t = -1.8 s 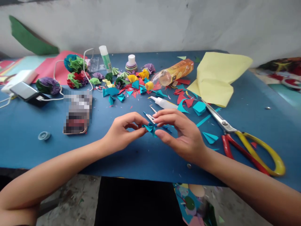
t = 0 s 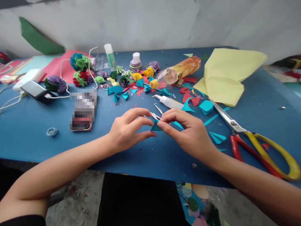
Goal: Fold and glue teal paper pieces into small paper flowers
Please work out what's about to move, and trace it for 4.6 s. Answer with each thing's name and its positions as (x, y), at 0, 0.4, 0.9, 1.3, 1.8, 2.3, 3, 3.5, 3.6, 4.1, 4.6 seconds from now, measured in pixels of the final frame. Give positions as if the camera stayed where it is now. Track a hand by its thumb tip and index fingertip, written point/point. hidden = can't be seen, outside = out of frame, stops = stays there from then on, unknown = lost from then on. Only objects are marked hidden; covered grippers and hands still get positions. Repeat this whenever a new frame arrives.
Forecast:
teal folded paper flower: (156, 126) (156, 122) (155, 124) (157, 122) (156, 124) (156, 125) (148, 158) (151, 143) (152, 143) (153, 138) (154, 142)
teal folded paper petal: (125, 96) (125, 96) (125, 96) (129, 98) (134, 101) (157, 130) (154, 123) (155, 119) (156, 118) (155, 125) (155, 121)
left hand: (155, 132)/(151, 125) (152, 123)/(153, 121) (153, 128)/(159, 128) (137, 108)/(138, 103) (134, 105)/(129, 100) (158, 126)/(154, 122) (149, 124)/(153, 120) (146, 123)/(150, 122) (148, 126)/(150, 122) (150, 129)/(148, 123) (151, 126)/(144, 118)
right hand: (157, 121)/(160, 126) (168, 117)/(164, 118) (158, 127)/(153, 124) (158, 122)/(158, 123) (165, 116)/(162, 115) (159, 128)/(155, 126) (153, 155)/(149, 157) (157, 143)/(153, 144) (157, 142)/(153, 143) (158, 138)/(155, 138) (158, 143)/(153, 142)

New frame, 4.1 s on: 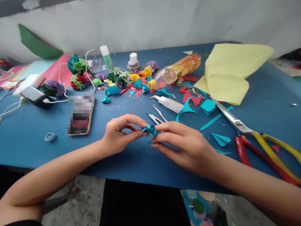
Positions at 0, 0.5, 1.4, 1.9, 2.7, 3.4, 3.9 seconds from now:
teal folded paper flower: (150, 143) (151, 146) (153, 147) (153, 135) (154, 133) (152, 146) (152, 144)
teal folded paper petal: (150, 130) (150, 125) (149, 129) (143, 139) (149, 141) (150, 132) (153, 132)
left hand: (147, 132)/(145, 127) (147, 130)/(140, 121) (143, 127)/(148, 125) (145, 128)/(148, 128) (147, 140)/(148, 138) (151, 142)/(153, 131) (146, 135)/(158, 131)
right hand: (155, 142)/(152, 143) (156, 148)/(151, 147) (157, 145)/(153, 145) (157, 134)/(154, 135) (156, 130)/(156, 131) (155, 144)/(156, 147) (155, 143)/(157, 146)

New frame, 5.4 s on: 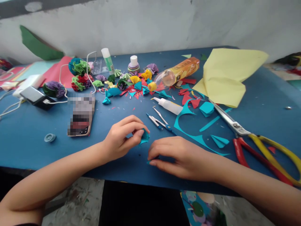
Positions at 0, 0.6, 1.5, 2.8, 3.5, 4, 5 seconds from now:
teal folded paper flower: (149, 162) (148, 155) (151, 147) (153, 136) (152, 135) (149, 137) (150, 133)
teal folded paper petal: (145, 136) (148, 133) (150, 132) (152, 132) hidden hidden hidden
left hand: (143, 130)/(149, 133) (148, 137)/(142, 133) (148, 136)/(151, 134) (150, 134)/(152, 129) (150, 136)/(155, 136) (152, 141)/(147, 143) (110, 104)/(110, 99)
right hand: (153, 160)/(151, 162) (152, 153)/(151, 155) (155, 144)/(152, 146) (158, 133)/(156, 136) (157, 134)/(155, 137) (153, 138)/(151, 142) (155, 133)/(154, 135)

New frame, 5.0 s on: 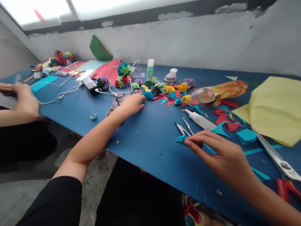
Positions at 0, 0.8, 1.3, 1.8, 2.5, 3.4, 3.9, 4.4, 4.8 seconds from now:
teal folded paper flower: (181, 139) (180, 139) (176, 152) (170, 170) (176, 152) (177, 154) (180, 147) (186, 141) (186, 142)
teal folded paper petal: (143, 102) (155, 115) (172, 131) (184, 141) (186, 139) (190, 139) (182, 133) (180, 150) hidden
left hand: (143, 105)/(144, 101) (148, 114)/(162, 112) (166, 131)/(177, 128) (179, 144)/(182, 140) (182, 144)/(180, 139) (183, 153)/(183, 139) (174, 128)/(184, 129) (181, 149)/(180, 143) (184, 146)/(181, 143)
right hand: (186, 140)/(185, 142) (185, 140)/(183, 142) (182, 153)/(180, 154) (176, 172)/(173, 174) (181, 157)/(177, 157) (183, 156)/(180, 156) (184, 147)/(185, 151) (188, 139)/(190, 143) (188, 139)/(188, 144)

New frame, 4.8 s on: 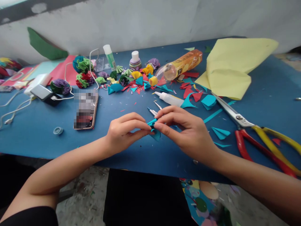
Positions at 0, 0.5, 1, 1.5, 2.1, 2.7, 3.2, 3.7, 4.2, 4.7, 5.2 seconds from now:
left hand: (153, 131)/(149, 129) (150, 128)/(147, 129) (155, 138)/(149, 136) (155, 132)/(152, 138) (151, 130)/(150, 134) (159, 129)/(155, 130) (153, 129)/(153, 130) (153, 130)/(157, 129) (149, 121)/(153, 120) (149, 122)/(151, 122) (152, 124)/(151, 126)
right hand: (154, 123)/(156, 128) (151, 125)/(153, 129) (149, 130)/(154, 133) (150, 128)/(158, 131) (150, 127)/(154, 130) (153, 120)/(154, 123) (152, 121)/(148, 121) (151, 122)/(151, 124) (156, 120)/(156, 123) (157, 122)/(154, 124) (158, 122)/(156, 125)

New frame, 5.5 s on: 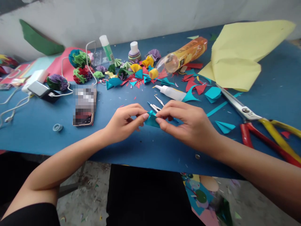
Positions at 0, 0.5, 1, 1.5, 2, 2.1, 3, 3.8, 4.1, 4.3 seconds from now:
teal folded paper flower: (152, 119) (152, 121) (152, 122) (150, 118) (154, 133) (153, 139) (154, 122) (153, 124) (153, 118) (151, 119)
left hand: (149, 116)/(150, 122) (151, 123)/(151, 124) (149, 120)/(151, 122) (151, 123)/(148, 123) (158, 134)/(150, 133) (158, 137)/(150, 137) (152, 131)/(151, 117) (154, 132)/(154, 120) (155, 131)/(146, 121) (155, 130)/(148, 122)
right hand: (158, 118)/(155, 121) (156, 121)/(155, 124) (157, 121)/(155, 123) (156, 120)/(152, 122) (157, 117)/(152, 119) (159, 123)/(149, 127) (160, 117)/(155, 119) (160, 120)/(156, 121) (160, 116)/(156, 117) (158, 119)/(155, 121)

